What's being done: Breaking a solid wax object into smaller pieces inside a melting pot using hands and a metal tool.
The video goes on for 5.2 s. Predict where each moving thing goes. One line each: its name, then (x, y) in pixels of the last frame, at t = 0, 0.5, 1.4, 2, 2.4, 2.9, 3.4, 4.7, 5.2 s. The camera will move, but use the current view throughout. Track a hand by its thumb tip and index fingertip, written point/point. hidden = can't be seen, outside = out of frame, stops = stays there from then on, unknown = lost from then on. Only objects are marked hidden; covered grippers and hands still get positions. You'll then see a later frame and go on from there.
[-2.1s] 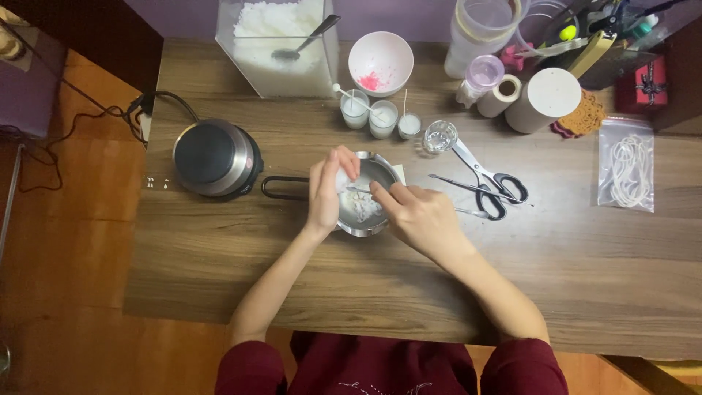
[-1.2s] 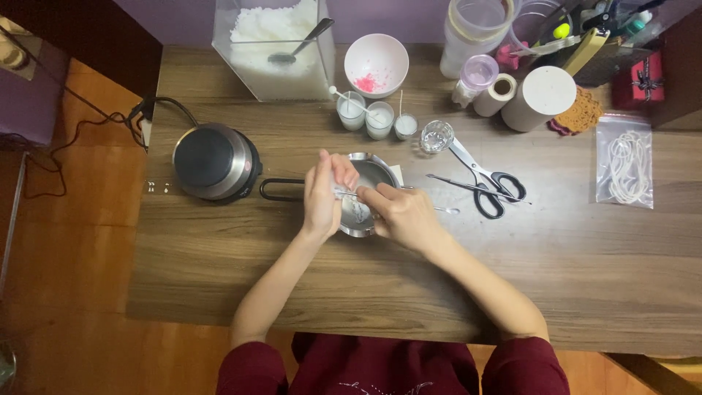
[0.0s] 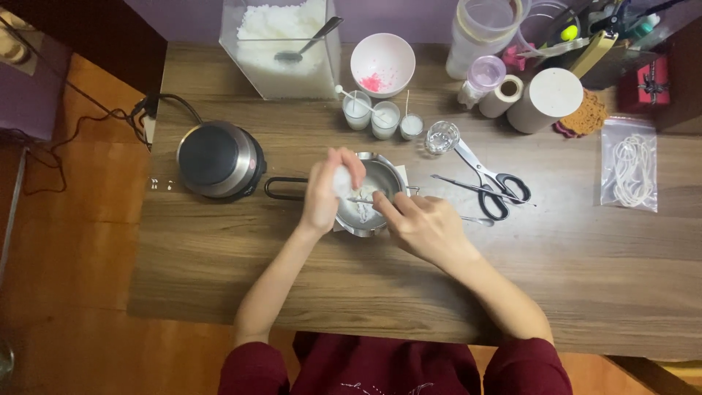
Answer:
white wax piece: (342, 182) (347, 184) (345, 187) (347, 178) (347, 186) (360, 196) (358, 199) (340, 192) (365, 204)
slim metal spatula tool: (420, 211) (424, 214) (418, 214) (425, 186) (424, 205) (434, 224) (434, 231) (406, 207) (434, 228)
left hand: (330, 146)/(359, 184) (340, 151)/(374, 168) (336, 152)/(365, 176) (349, 158)/(367, 154) (341, 156)/(364, 188) (355, 174)/(375, 200) (352, 168)/(371, 200) (324, 151)/(351, 189) (353, 172)/(380, 211)
right hand: (399, 216)/(377, 194) (403, 218)/(379, 190) (397, 209)/(374, 191) (399, 184)/(384, 179) (395, 208)/(377, 196) (398, 227)/(379, 207) (397, 231)/(381, 211) (385, 210)/(380, 214) (400, 228)/(382, 213)

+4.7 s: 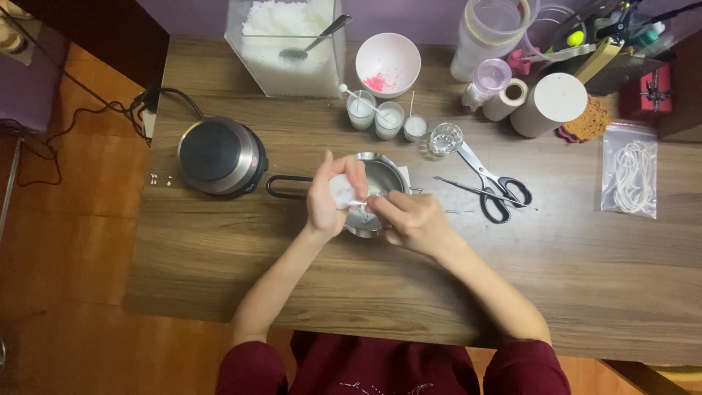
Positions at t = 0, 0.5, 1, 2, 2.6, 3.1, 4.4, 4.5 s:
white wax piece: (342, 191) (367, 204) (369, 205) (353, 190) (360, 185) (360, 192) (353, 176) (355, 176)
slim metal spatula tool: (408, 207) (436, 230) (437, 230) (411, 213) (428, 210) (428, 221) (406, 213) (406, 213)
left hand: (328, 150)/(354, 189) (356, 171)/(382, 211) (358, 169)/(383, 215) (329, 147)/(364, 188) (352, 153)/(377, 186) (350, 160)/(377, 199) (330, 167)/(358, 170) (340, 162)/(358, 164)
right hand: (387, 211)/(382, 214) (402, 228)/(384, 213) (398, 231)/(388, 224) (383, 217)/(381, 218) (402, 205)/(397, 207) (395, 219)/(392, 223) (371, 192)/(375, 207) (371, 188)/(376, 202)

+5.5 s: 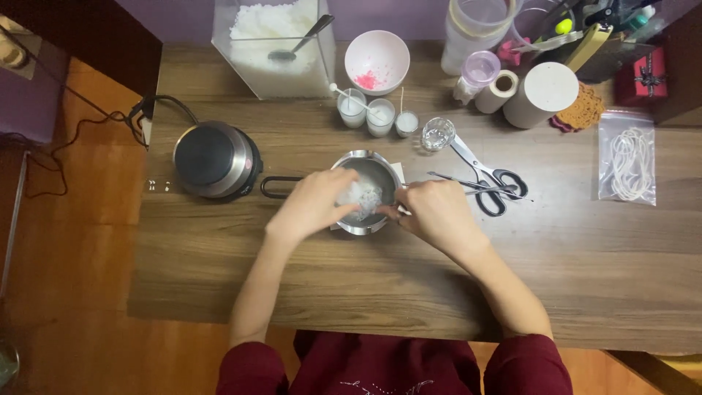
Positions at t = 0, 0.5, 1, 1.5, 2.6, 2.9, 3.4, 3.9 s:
slim metal spatula tool: (444, 196) (429, 200) (432, 204) (431, 210) (430, 220) (432, 218) (435, 201) (425, 218)
left hand: (355, 209)/(359, 183) (361, 206)/(366, 174) (354, 205)/(364, 170) (358, 211)/(364, 178) (364, 194)/(361, 189) (369, 200)/(366, 195) (377, 208)/(372, 199) (361, 197)/(358, 190)
right hand: (387, 209)/(408, 207) (399, 203)/(397, 201) (400, 198)/(383, 184) (398, 217)/(381, 190) (403, 219)/(385, 195) (407, 221)/(389, 199) (406, 213)/(390, 198) (400, 217)/(378, 197)

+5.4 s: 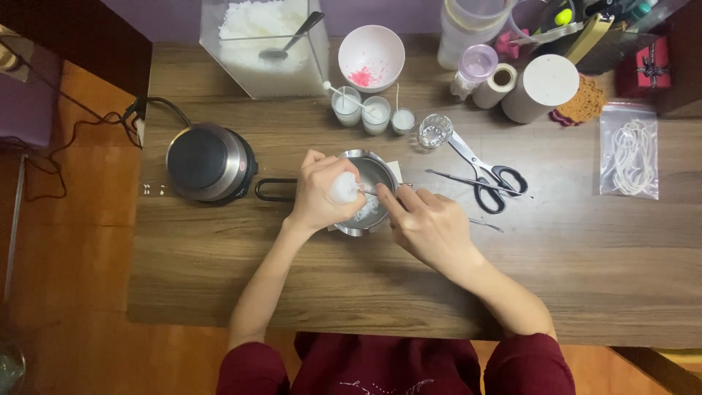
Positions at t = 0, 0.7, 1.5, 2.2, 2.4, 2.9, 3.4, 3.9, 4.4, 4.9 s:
slim metal spatula tool: (430, 210) (430, 222) (425, 201) (426, 219) (426, 216) (427, 186) (424, 182) (427, 190) (427, 212) (432, 209)
left hand: (361, 192)/(355, 184) (365, 191)/(360, 185) (360, 194)/(354, 185) (359, 195)/(357, 189) (362, 198)/(360, 192) (366, 208)/(366, 195) (371, 207)/(368, 189) (370, 208)/(363, 189) (368, 212)/(367, 196) (356, 206)/(371, 190)
right hand: (400, 217)/(380, 188) (400, 224)/(388, 202) (406, 205)/(380, 188) (396, 209)/(387, 200) (392, 204)/(386, 198) (404, 204)/(389, 191) (388, 189)/(388, 194) (399, 198)/(398, 199) (396, 219)/(376, 203) (403, 213)/(381, 192)

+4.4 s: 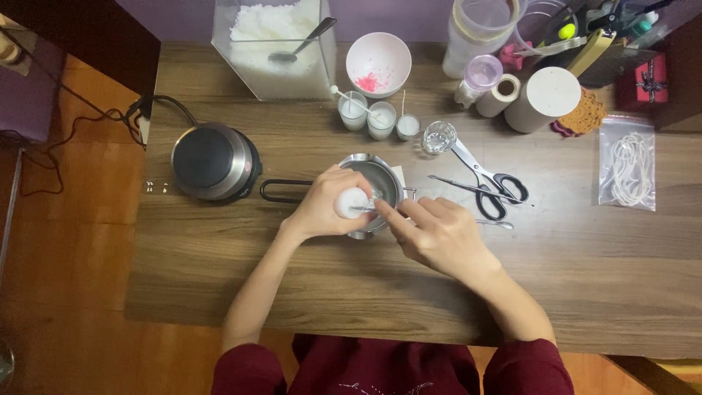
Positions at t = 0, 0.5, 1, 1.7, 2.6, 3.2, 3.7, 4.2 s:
white wax piece: (352, 203) (357, 202) (348, 194) (342, 193) (345, 199) (336, 191) (352, 187) (344, 184)
slim metal spatula tool: (432, 216) (437, 214) (435, 211) (422, 219) (415, 230) (404, 205) (435, 182) (435, 182)
left hand: (373, 215)/(372, 199) (363, 209)/(377, 193) (340, 159)/(366, 189) (331, 170)/(355, 190) (328, 181)/(354, 200) (327, 162)/(357, 190) (347, 165)/(366, 181) (342, 160)/(363, 183)
right hand: (401, 223)/(381, 206) (408, 217)/(387, 195) (405, 216)/(383, 191) (398, 219)/(373, 196) (390, 231)/(371, 202) (394, 202)/(363, 184) (390, 198)/(402, 192) (378, 208)/(404, 200)

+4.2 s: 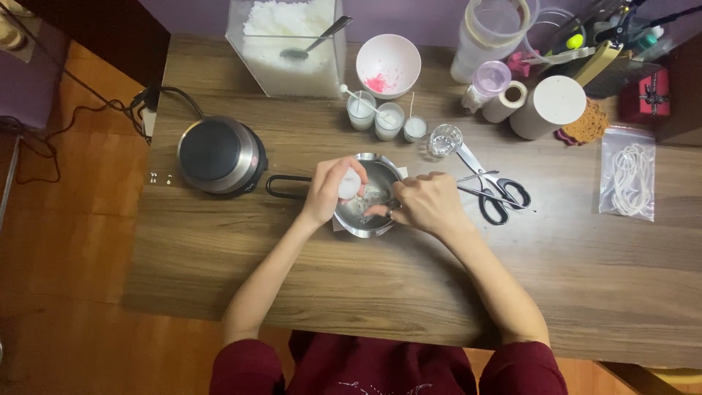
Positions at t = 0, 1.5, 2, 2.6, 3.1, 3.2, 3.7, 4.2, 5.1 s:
white wax piece: (349, 183) (351, 199) (345, 199) (349, 200) (335, 191) (337, 192) (349, 195) (348, 198) (336, 192)
slim metal spatula tool: (439, 185) (422, 227) (422, 232) (413, 232) (401, 210) (404, 203) (428, 216) (425, 220) (398, 218)
left hand: (349, 160)/(368, 183) (333, 177)/(362, 193) (327, 183)/(356, 197) (327, 183)/(357, 199) (319, 163)/(355, 190) (325, 163)/(359, 192) (333, 174)/(363, 187) (332, 180)/(359, 195) (314, 172)/(353, 189)
right hand: (381, 208)/(407, 201) (404, 229)/(387, 212) (407, 234)/(391, 221) (396, 233)/(378, 210) (392, 215)/(369, 199) (389, 206)/(371, 195) (407, 220)/(390, 206) (399, 220)/(392, 216) (377, 222)/(367, 217)

